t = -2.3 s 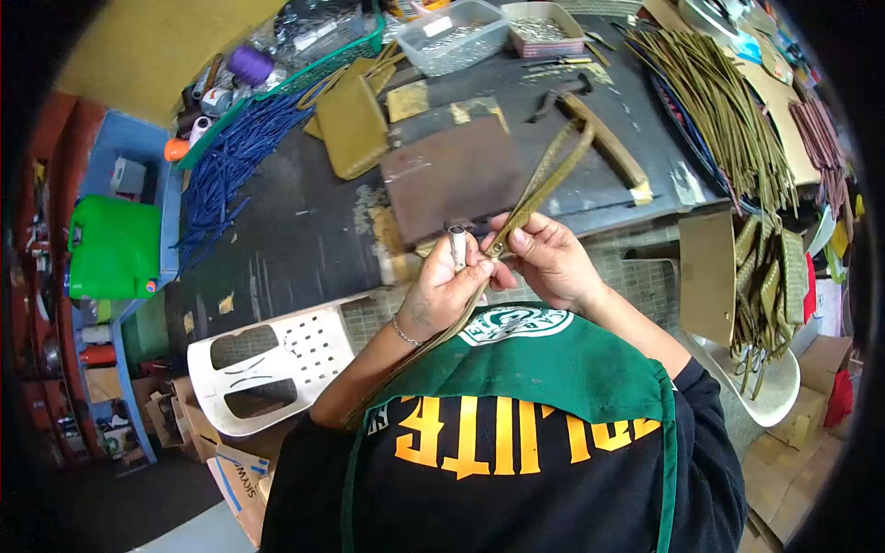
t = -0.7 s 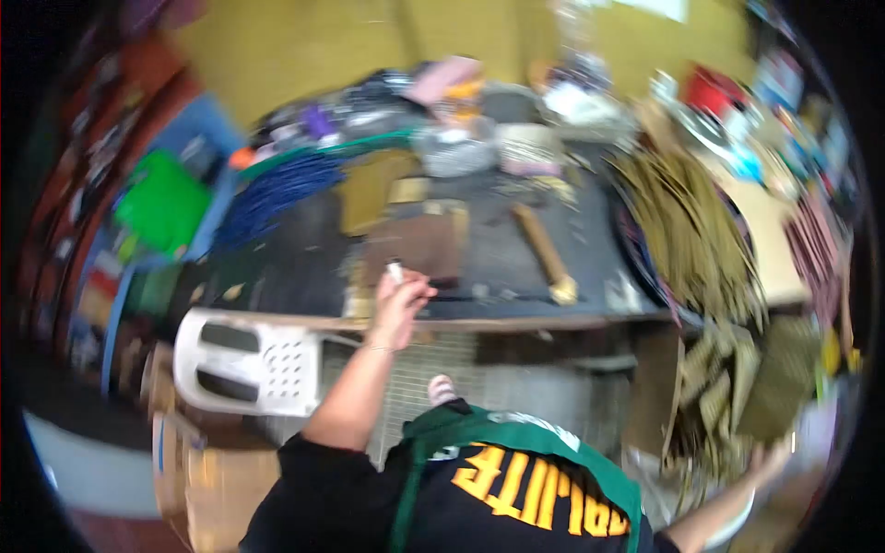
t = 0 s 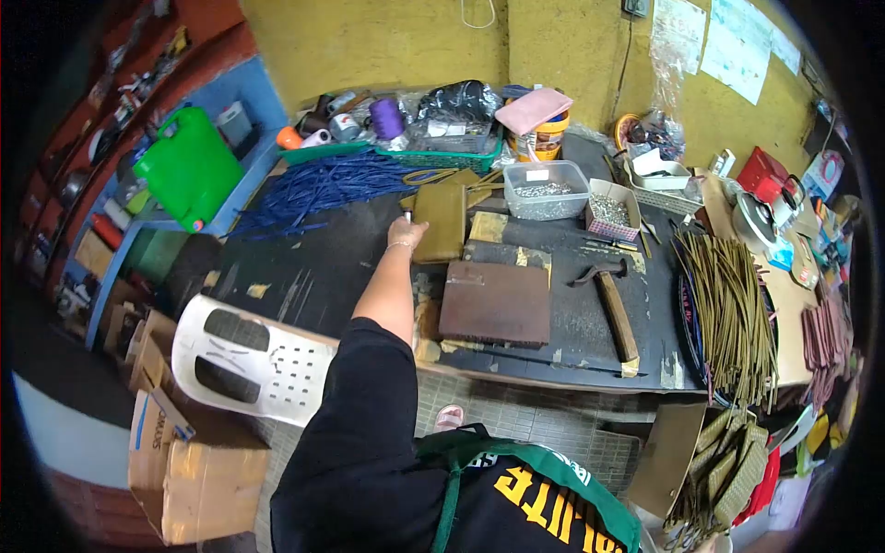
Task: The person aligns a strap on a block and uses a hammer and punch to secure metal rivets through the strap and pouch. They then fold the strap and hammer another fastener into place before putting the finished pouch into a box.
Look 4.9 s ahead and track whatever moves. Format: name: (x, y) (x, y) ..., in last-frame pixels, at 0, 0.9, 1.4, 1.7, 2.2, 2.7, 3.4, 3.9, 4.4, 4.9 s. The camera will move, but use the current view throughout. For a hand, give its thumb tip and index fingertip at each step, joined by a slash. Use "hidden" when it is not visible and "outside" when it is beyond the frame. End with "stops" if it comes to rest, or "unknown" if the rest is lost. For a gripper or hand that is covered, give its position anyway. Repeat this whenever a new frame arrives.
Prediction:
metal rivet punch: (408, 218) (399, 155) (315, 200) (337, 294) (441, 294) (414, 309) (413, 285) (449, 301) (444, 263) (457, 283)
olive pouch with wrist strap: (440, 221) (414, 191) (374, 223) (400, 291) (442, 335) (353, 303) (357, 317) (394, 330) (422, 314) (420, 318)
left hand: (426, 223)/(411, 229) (413, 167)/(405, 159) (353, 215)/(321, 218) (355, 320)/(346, 304) (442, 326)/(428, 304) (402, 308)/(404, 308) (395, 297)/(395, 284) (447, 306)/(455, 295) (454, 283)/(456, 281) (461, 295)/(462, 297)
right hand: (712, 510)/(709, 509) (527, 264)/(540, 227) (429, 271)/(423, 240) (479, 277)/(479, 267) (522, 297)/(522, 289) (510, 307)/(485, 294) (514, 313)/(490, 302) (510, 314)/(489, 302) (490, 313)/(476, 300) (490, 313)/(477, 302)

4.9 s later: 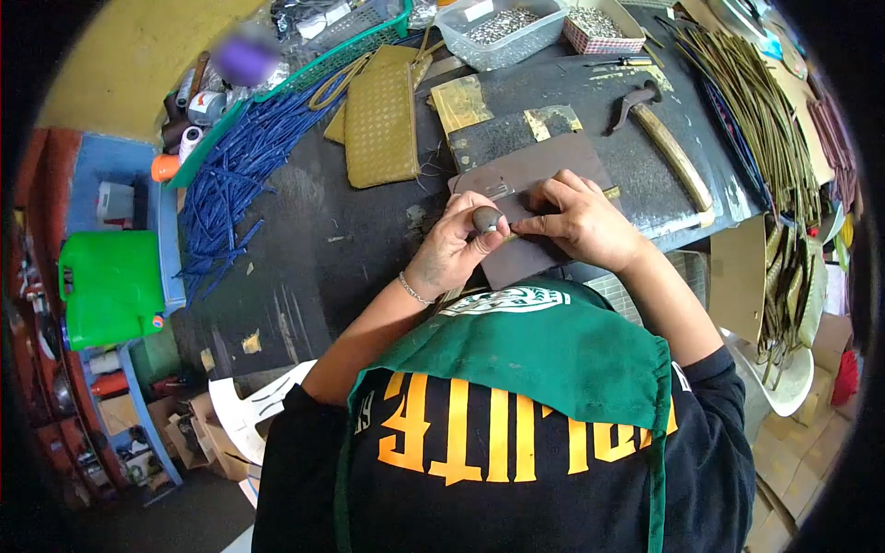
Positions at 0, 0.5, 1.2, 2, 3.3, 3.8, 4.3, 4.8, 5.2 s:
metal rivet punch: (485, 221) (486, 239) (494, 233) (492, 233) (494, 234) (447, 229) (425, 262) (565, 331) (712, 349)
wooden-handled hammer: (666, 145) (666, 145) (657, 134) (601, 194) (615, 191) (646, 131) (664, 153) stops
olive pouch with wrist strap: (456, 290) (454, 291) (450, 303) (449, 307) (451, 309) (443, 307) (452, 330) (569, 358) (691, 378)
left hand: (504, 240)/(500, 233) (509, 259)/(502, 240) (511, 254)/(500, 239) (509, 256)/(503, 240) (503, 251)/(498, 240) (474, 257)/(458, 250) (465, 280)/(443, 290) (580, 333)/(576, 347) (719, 359)/(714, 367)
right hand: (548, 235)/(522, 228) (551, 238)/(525, 232) (647, 152)/(653, 116) (608, 250)/(616, 186) (615, 233)/(622, 184) (654, 153)/(646, 116) (514, 277)/(502, 277) (614, 324)/(603, 327) (736, 351)/(728, 359)

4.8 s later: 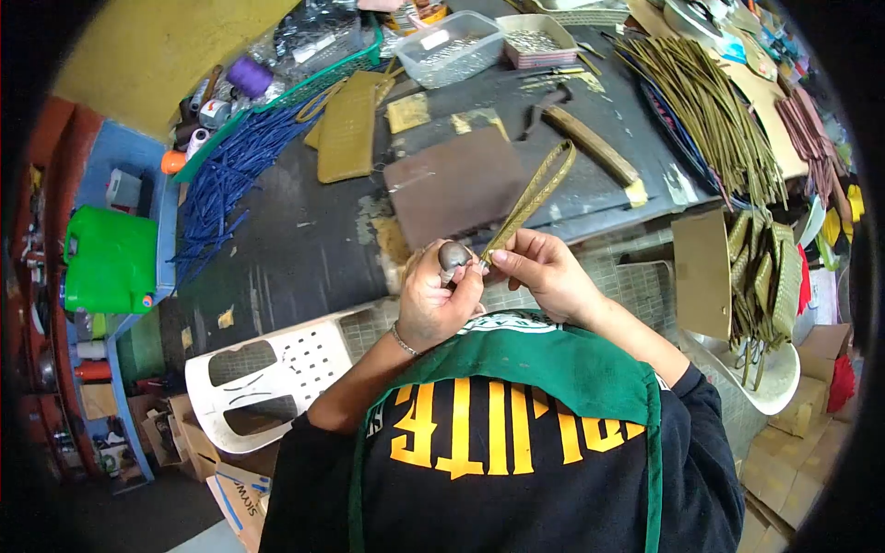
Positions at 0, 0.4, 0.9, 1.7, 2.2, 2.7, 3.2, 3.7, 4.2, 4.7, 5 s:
metal rivet punch: (451, 260) (631, 296) (682, 305) (718, 268) (735, 249) (333, 226) (324, 127) (311, 80) (227, 205) (337, 215) (410, 200)
olive pouch with wrist strap: (473, 304) (621, 340) (658, 359) (662, 337) (742, 306) (773, 290) (780, 295) stops
olive pouch with wrist strap: (346, 131) (346, 131) (346, 131) (346, 131) (346, 131) (346, 131) (354, 128) (336, 107) (278, 173) (411, 264) (405, 257)
left hand: (468, 266)/(460, 274) (648, 313)/(641, 318) (691, 328)/(685, 322) (728, 282)/(723, 282) (742, 259)/(739, 247) (365, 202)/(360, 213) (345, 130)/(328, 135) (321, 95)/(310, 94) (242, 191)/(219, 204) (360, 227)/(376, 228) (419, 209)/(438, 218)
right hand: (497, 255)/(491, 261) (667, 302)/(660, 313) (718, 326)/(709, 321) (712, 328)/(697, 305) (785, 297)/(790, 283) (788, 304)/(792, 314) (778, 324)/(781, 330) (680, 240)/(688, 230) (343, 187)/(324, 177) (472, 195)/(459, 190) (476, 196)/(462, 190)

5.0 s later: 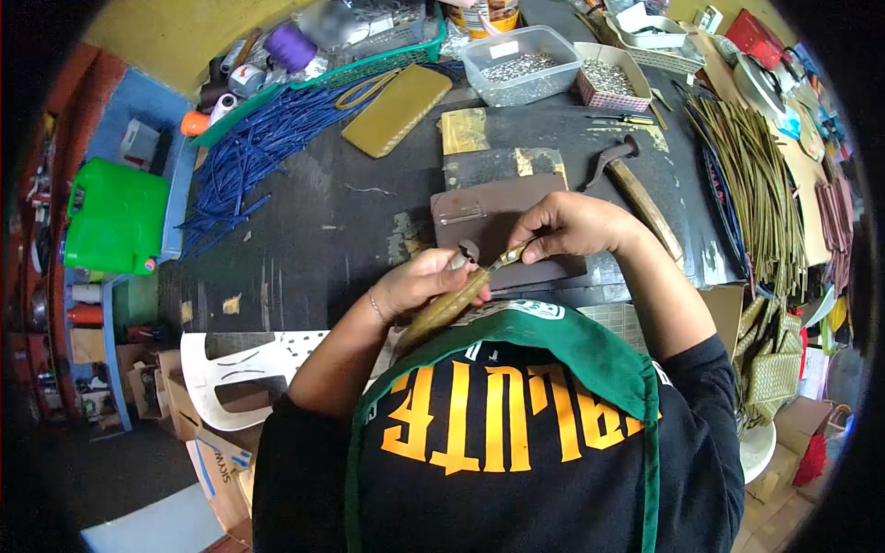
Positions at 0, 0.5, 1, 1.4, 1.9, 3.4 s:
metal rivet punch: (460, 257) (388, 246) (450, 303) (423, 249) (430, 243) (426, 222)
olive pouch with wrist strap: (442, 310) (388, 304) (426, 275) (413, 284) (348, 339) (379, 309)
left hand: (471, 274)/(485, 278) (393, 289)/(370, 265) (428, 299)/(420, 298) (427, 279)/(421, 251) (437, 254)/(421, 253) (442, 255)/(421, 245)
right hand: (529, 265)/(514, 253) (500, 224)/(490, 215) (516, 248)/(491, 237) (514, 244)/(488, 232) (499, 257)/(479, 241) (473, 244)/(460, 237)

